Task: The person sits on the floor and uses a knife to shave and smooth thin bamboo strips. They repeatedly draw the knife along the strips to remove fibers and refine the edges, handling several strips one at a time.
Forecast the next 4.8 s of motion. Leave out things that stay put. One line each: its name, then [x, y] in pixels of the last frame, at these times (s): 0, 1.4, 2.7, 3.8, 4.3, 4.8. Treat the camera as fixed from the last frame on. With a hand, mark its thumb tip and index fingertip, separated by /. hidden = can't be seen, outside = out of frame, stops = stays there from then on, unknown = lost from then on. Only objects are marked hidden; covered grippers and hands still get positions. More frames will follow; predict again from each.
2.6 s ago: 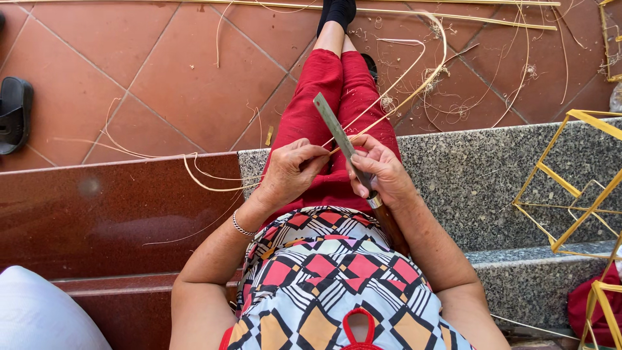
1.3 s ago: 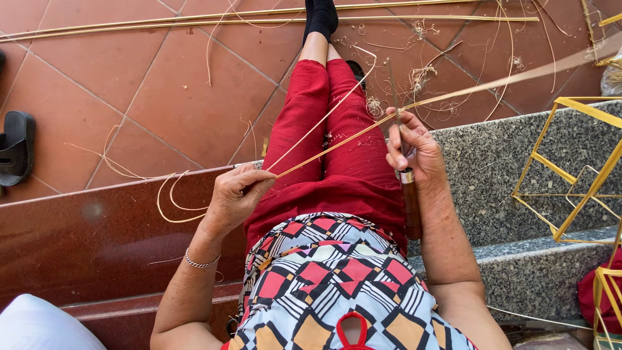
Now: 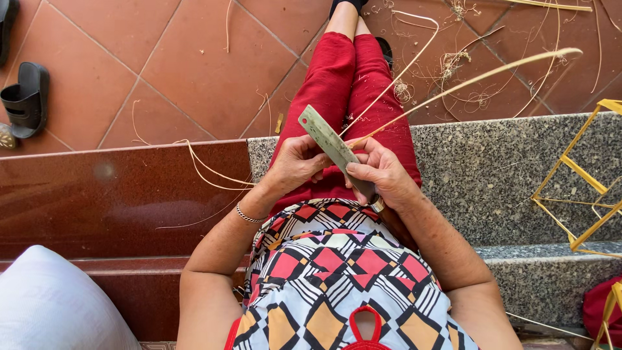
cleaver knife with wooden handle: [358, 179] [436, 149] [361, 177] [414, 155] [361, 176] [393, 166]
thin flexible bamboo strips: [335, 151] [304, 168] [338, 147] [302, 172] [344, 145] [327, 164]
left hand: [332, 154]/[336, 151] [298, 174]/[300, 173] [335, 154]/[340, 151] [294, 180]/[298, 178] [336, 158]/[342, 150] [321, 170]/[323, 171]
right hand: [352, 165]/[345, 149] [443, 111]/[432, 96] [354, 164]/[348, 147] [413, 126]/[414, 115] [354, 158]/[352, 144] [390, 135]/[389, 124]

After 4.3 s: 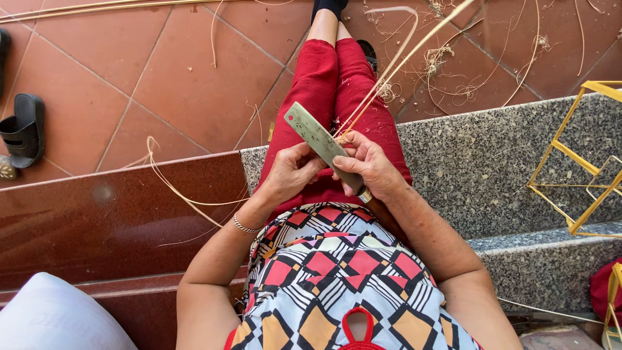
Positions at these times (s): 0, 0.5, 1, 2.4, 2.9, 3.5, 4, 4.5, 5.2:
cleaver knife with wooden handle: [348, 175] [378, 161] [391, 154] [373, 163] [355, 174] [381, 158] [409, 147] [432, 139] [506, 127]
thin flexible bamboo strips: [328, 146] [313, 166] [297, 176] [309, 174] [329, 147] [310, 171] [290, 182] [276, 176] [224, 169]
left hand: [323, 159]/[328, 151] [307, 173]/[310, 173] [291, 182]/[295, 183] [303, 176]/[304, 182] [325, 156]/[328, 156] [306, 175]/[308, 178] [285, 188]/[288, 188] [270, 185]/[273, 185] [219, 173]/[221, 172]
right hand: [339, 158]/[336, 144] [371, 132]/[370, 121] [385, 125]/[384, 113] [364, 136]/[365, 123] [346, 153]/[343, 140] [375, 131]/[374, 123] [404, 118]/[404, 112] [437, 110]/[429, 105] [525, 97]/[524, 99]

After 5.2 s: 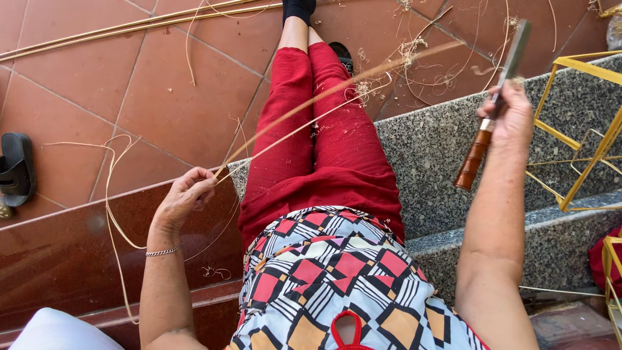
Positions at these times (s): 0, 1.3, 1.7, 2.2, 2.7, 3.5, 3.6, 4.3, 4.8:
cleaver knife with wooden handle: [493, 109] [424, 145] [359, 152] [343, 157] [384, 133] [351, 155] [347, 162] [385, 144] [387, 147]
thin flexible bamboo strips: [216, 178] [260, 130] [281, 157] [291, 150] [250, 160] [315, 142] [314, 143] [267, 162] [264, 162]
left hand: [212, 182]/[213, 181] [257, 136]/[263, 131] [272, 166]/[280, 160] [286, 156]/[290, 155] [245, 163]/[249, 159] [307, 153]/[306, 135] [312, 154]/[312, 142] [265, 167]/[268, 161] [260, 161]/[266, 159]
right hand: [509, 77]/[508, 79] [429, 122]/[418, 101] [351, 134]/[331, 111] [331, 139]/[316, 122] [379, 105]/[364, 92] [345, 139]/[331, 127] [336, 146]/[322, 134] [386, 122]/[369, 102] [385, 124]/[371, 101]

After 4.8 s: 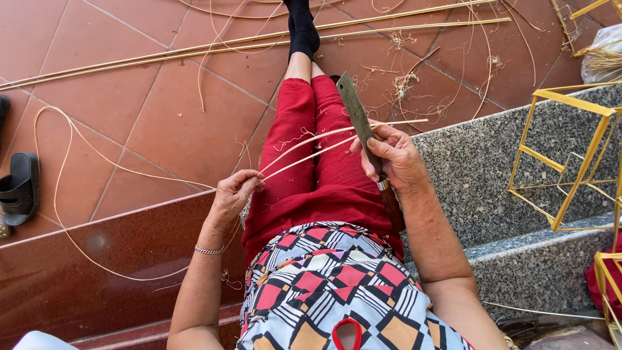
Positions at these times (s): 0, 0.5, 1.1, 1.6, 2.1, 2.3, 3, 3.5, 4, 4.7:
cleaver knife with wooden handle: [375, 161] [385, 156] [388, 146] [372, 168] [372, 170] [370, 163] [374, 122] [385, 107] [397, 100] [389, 84]
thin flexible bamboo strips: [260, 177] [258, 183] [254, 194] [107, 106] [188, 48] [211, 32] outside hidden hidden hidden
long wide bamboo strip: [253, 47] [253, 47] [253, 47] [253, 47] [253, 47] [253, 47] [253, 47] [253, 47] [268, 61] [272, 25]
long narrow bamboo strip: [253, 39] [253, 39] [253, 39] [253, 39] [253, 39] [253, 39] [253, 39] [253, 39] [253, 39] [229, 37]
left hand: [256, 178]/[261, 176] [255, 187]/[259, 182] [257, 197]/[258, 193] [102, 68]/[91, 69] outside outside outside [273, 46]/[273, 55] [282, 59]/[281, 45] [273, 22]/[268, 24]
right hand: [373, 140]/[359, 119] [384, 129]/[372, 115] [388, 117]/[375, 100] [366, 139]/[356, 133] [369, 138]/[355, 131] [366, 131]/[351, 126] [376, 103]/[356, 103] [388, 102]/[369, 100] [406, 110]/[386, 102] [395, 96]/[377, 88]

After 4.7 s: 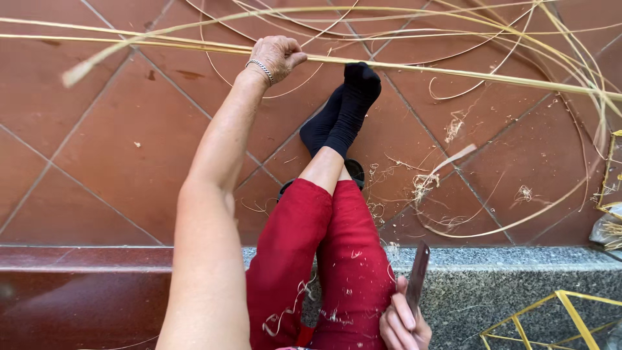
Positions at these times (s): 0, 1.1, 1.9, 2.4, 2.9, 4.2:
cleaver knife with wooden handle: [415, 287] outside outside outside outside outside
long wide bamboo strip: [301, 57] [311, 293] [321, 310] outside outside outside
long narrow bamboo strip: [233, 49] [240, 211] stops
left hand: [304, 55]/[297, 53] [276, 225]/[264, 216] [187, 288]/[181, 277] [203, 261]/[197, 246] [307, 318]/[301, 312] outside
right hand: [415, 315]/[399, 280] outside/[425, 335] outside outside outside outside

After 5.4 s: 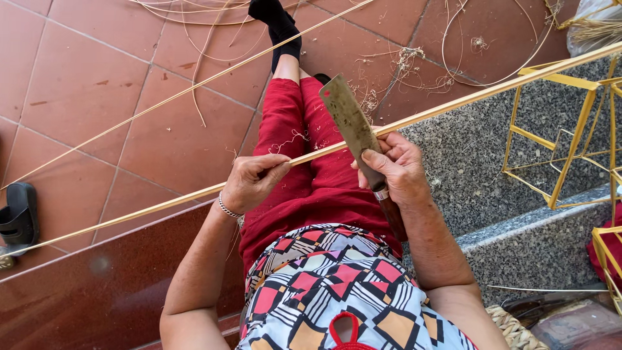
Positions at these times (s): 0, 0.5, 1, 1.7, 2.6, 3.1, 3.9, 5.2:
cleaver knife with wooden handle: [371, 170] [368, 173] [398, 159] [478, 132] [446, 153] [340, 180] [389, 162] [344, 187]
long wide bamboo strip: [292, 162] [290, 165] [280, 159] [231, 192] [185, 191] [182, 231] [165, 229] [141, 242]
left hand: [288, 167]/[289, 160] [284, 172]/[285, 166] [254, 168]/[255, 164] [263, 178]/[266, 177] [202, 189]/[202, 185] [300, 166]/[296, 153] [295, 157]/[292, 149] [296, 182]/[296, 175]
right hand: [367, 152]/[364, 144] [362, 155]/[358, 143] [395, 138]/[394, 126] [425, 96]/[421, 79] [444, 116]/[455, 91] [332, 167]/[326, 134] [391, 130]/[385, 101] [356, 173]/[316, 153]

